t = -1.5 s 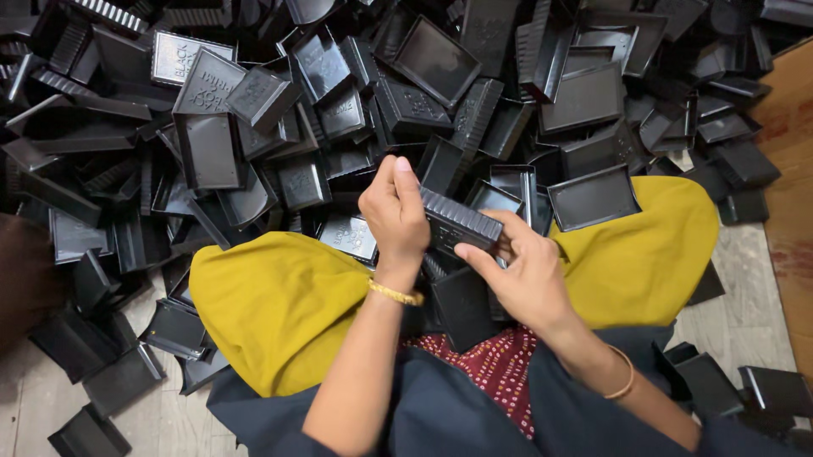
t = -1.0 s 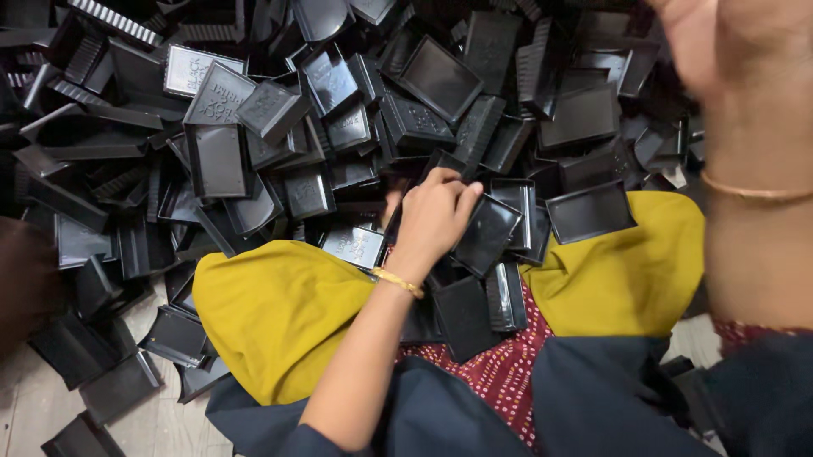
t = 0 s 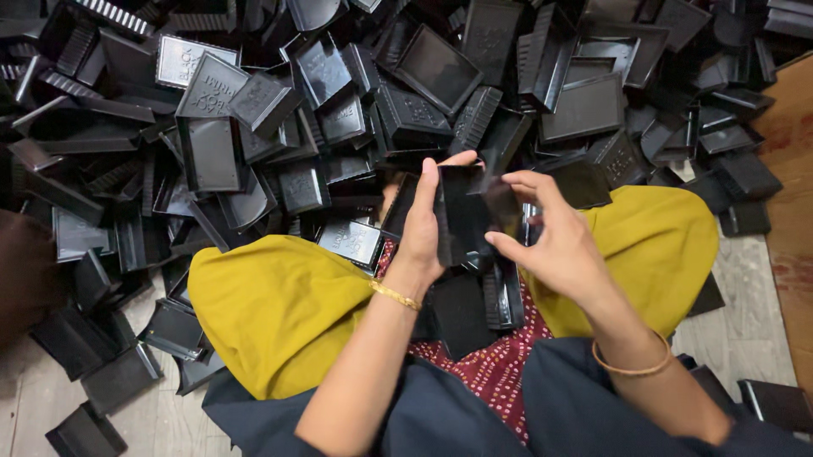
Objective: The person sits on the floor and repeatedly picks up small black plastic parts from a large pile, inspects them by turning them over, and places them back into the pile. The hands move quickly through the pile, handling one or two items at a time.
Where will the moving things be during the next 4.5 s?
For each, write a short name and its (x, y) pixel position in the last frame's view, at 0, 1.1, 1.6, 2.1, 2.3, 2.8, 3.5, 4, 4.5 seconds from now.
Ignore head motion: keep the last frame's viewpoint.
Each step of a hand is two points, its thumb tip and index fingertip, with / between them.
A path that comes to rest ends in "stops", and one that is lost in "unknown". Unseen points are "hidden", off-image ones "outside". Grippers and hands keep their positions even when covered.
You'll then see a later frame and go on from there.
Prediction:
black ribbed plastic box half: (457, 216) (465, 231) (463, 238) hidden hidden hidden hidden hidden hidden
black plastic box cover: (503, 207) (478, 232) (473, 232) hidden hidden hidden hidden hidden hidden
black plastic box half: hidden hidden hidden (496, 243) (483, 212) (459, 207) (463, 223) (453, 224) hidden
black plastic box cover: hidden hidden hidden hidden hidden (503, 176) (476, 214) (458, 216) hidden
black embossed plastic box half: (264, 103) (264, 103) (264, 103) (264, 103) (264, 103) (264, 103) (264, 103) (264, 103) (278, 87)
left hand: (424, 162)/(472, 156) (444, 187)/(474, 171) (450, 177)/(427, 201) (481, 227)/(468, 214) (467, 200)/(456, 181) (454, 179)/(458, 144) (427, 170)/(467, 160) (406, 159)/(419, 184) (310, 148)/(287, 73)
right hand: (490, 236)/(509, 173) (478, 256)/(491, 208) (474, 267)/(485, 248) outside (574, 201)/(607, 146) (538, 205)/(554, 157) (476, 257)/(486, 205) (464, 251)/(480, 229) outside

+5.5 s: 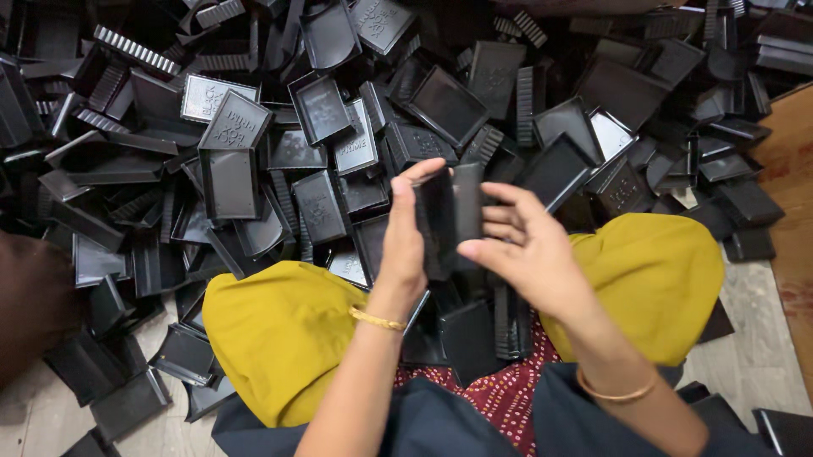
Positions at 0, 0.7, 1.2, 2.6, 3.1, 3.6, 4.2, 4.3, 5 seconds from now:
black embossed plastic box half: (434, 223) (437, 244) hidden hidden hidden hidden hidden hidden hidden
black plastic box cover: (467, 209) (442, 235) hidden hidden hidden hidden hidden hidden hidden
black ribbed plastic box half: hidden hidden hidden (466, 256) (466, 258) (458, 264) (452, 255) (459, 255) (442, 251)
left hand: (394, 181)/(437, 165) (377, 193)/(402, 213) (286, 178)/(277, 189) (406, 199)/(454, 195) (407, 206)/(439, 197) (416, 208)/(456, 197) (429, 206)/(421, 215) (415, 205)/(428, 221) (380, 203)/(420, 198)
right hand: (469, 251)/(487, 189) (455, 274)/(467, 243) (505, 27)/(512, 40) (486, 276)/(482, 248) (465, 284)/(476, 237) (472, 278)/(467, 235) (463, 250)/(433, 248) (466, 251)/(435, 246) (437, 268)/(447, 210)

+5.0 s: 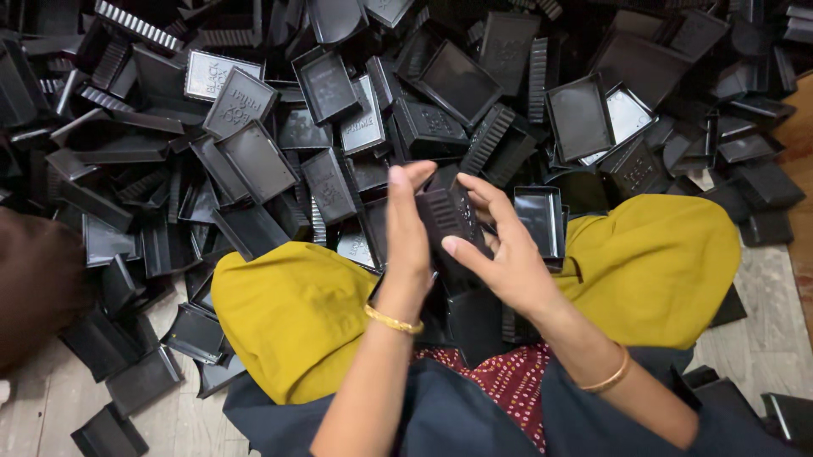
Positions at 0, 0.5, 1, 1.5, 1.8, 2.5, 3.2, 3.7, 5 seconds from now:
black plastic box cover: (436, 235) (440, 228) (438, 236) (405, 224) hidden hidden hidden hidden hidden
black ribbed plastic box half: (455, 226) (460, 206) (448, 228) (410, 213) hidden hidden hidden hidden hidden
black plastic box cover: (258, 161) (258, 161) (258, 161) (258, 161) (244, 159) (350, 194) (399, 228) (450, 256) (443, 267)
black embossed plastic box half: hidden hidden hidden hidden hidden hidden (463, 233) (480, 257) (453, 254)
black embossed plastic box half: hidden hidden hidden hidden hidden (470, 228) (507, 194) stops
left hand: (392, 176)/(432, 172) (393, 171)/(440, 156) (394, 170)/(436, 182) (340, 167)/(374, 192) (292, 122)/(280, 131) (304, 185)/(318, 161) (400, 243)/(384, 208) (436, 261)/(444, 196) (391, 209)/(417, 225)
right hand: (449, 242)/(460, 184) (457, 234)/(472, 174) (460, 231)/(438, 205) (419, 245)/(426, 206) (504, 101)/(508, 102) (472, 224)/(478, 191) (412, 286)/(396, 279) (502, 229)/(485, 199) (470, 278)/(453, 268)

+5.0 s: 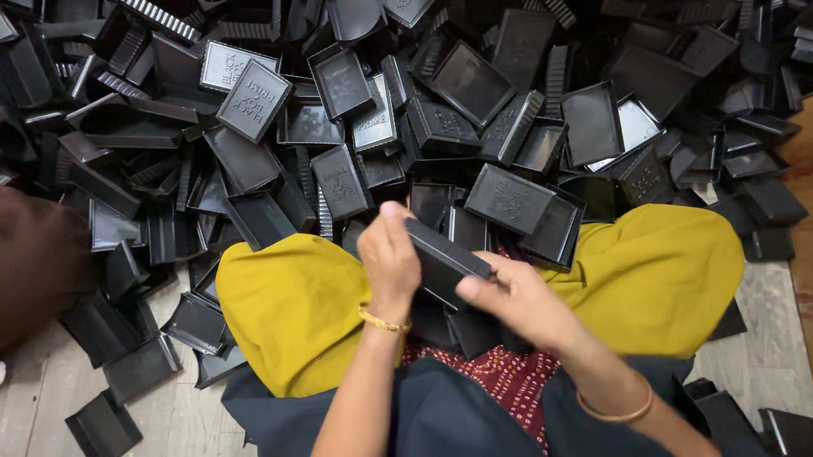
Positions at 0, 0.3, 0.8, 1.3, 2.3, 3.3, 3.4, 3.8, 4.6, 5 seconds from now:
black plastic box cover: (467, 228) (467, 228) (451, 235) (434, 243) (452, 261) hidden hidden hidden hidden hidden
black embossed plastic box half: (509, 199) (509, 199) (493, 184) (465, 236) (459, 249) hidden hidden hidden hidden hidden
black plastic box cover: hidden hidden hidden hidden hidden (450, 236) (446, 239) (464, 246) (446, 244) (449, 249)
black ribbed plastic box half: hidden hidden hidden hidden hidden (509, 211) (545, 159) (488, 222) (475, 248) (467, 249)
left hand: (391, 206)/(415, 224) (376, 209)/(401, 230) (440, 234)/(425, 196) (399, 202)/(433, 189) (409, 205)/(414, 221) (427, 216)/(435, 192) (424, 213)/(429, 176) (444, 206)/(409, 183) (405, 201)/(433, 194) (397, 205)/(438, 198)
right hand: (464, 276)/(448, 267) (448, 288)/(464, 274) (496, 220)/(502, 173) (472, 279)/(483, 219) (474, 279)/(466, 259) (549, 199)/(533, 176) (584, 177)/(589, 151) (504, 248)/(489, 232) (472, 288)/(480, 225) (466, 288)/(473, 226)

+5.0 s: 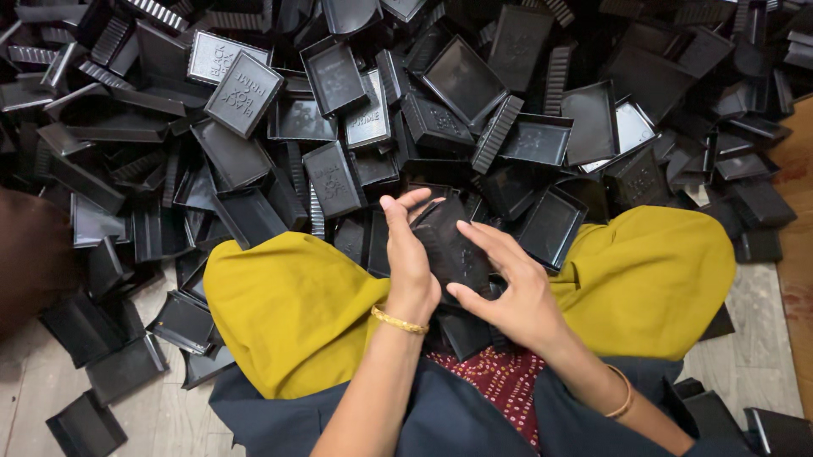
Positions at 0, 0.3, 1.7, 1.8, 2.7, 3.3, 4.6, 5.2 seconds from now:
black plastic box cover: (438, 248) (454, 271) hidden hidden hidden hidden hidden hidden
black plastic box cover: hidden hidden (342, 177) (363, 188) (396, 213) (400, 202) hidden hidden
black embossed plastic box half: hidden hidden (455, 188) (448, 156) (413, 209) (400, 216) hidden hidden
black plastic box cover: hidden hidden hidden hidden hidden hidden (300, 141) (431, 176)
black ribbed plastic box half: hidden hidden hidden hidden hidden hidden (439, 150) (453, 177)
left hand: (385, 202)/(428, 195) (437, 210)/(435, 217) (332, 156)/(333, 134) (356, 177)/(354, 138) (364, 169)/(400, 163) (351, 147)/(355, 177) (288, 116)/(283, 74) (410, 127)/(443, 109)
right hand: (455, 289)/(463, 224) (482, 261)/(452, 249) (474, 179)/(486, 169) (468, 178)/(491, 162) (412, 248)/(419, 196) (414, 230)/(422, 202) (452, 182)/(437, 109) (442, 201)/(478, 127)

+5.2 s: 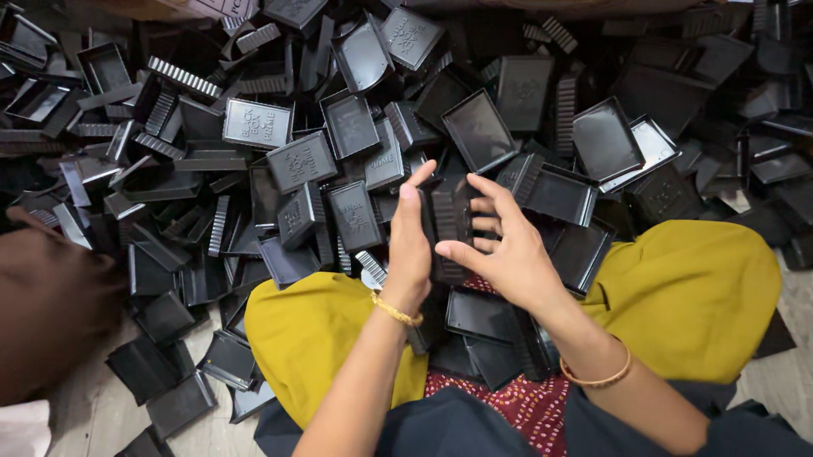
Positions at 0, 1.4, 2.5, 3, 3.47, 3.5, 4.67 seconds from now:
black plastic box cover: hidden (311, 220) (387, 231) (396, 253) (359, 235) (366, 191) hidden
black ribbed plastic box half: hidden hidden (418, 222) (407, 244) (364, 230) (371, 186) hidden
left hand: (408, 188)/(438, 166) (333, 228)/(317, 183) (342, 183)/(383, 173) (358, 189)/(375, 206) (294, 199)/(293, 212) (283, 200)/(278, 212) (286, 196)/(335, 183)
right hand: (443, 253)/(472, 180) (413, 186)/(415, 166) (414, 257)/(433, 192) (413, 246)/(404, 252) (387, 211)/(399, 196) (386, 185)/(403, 176) (348, 253)/(358, 205)

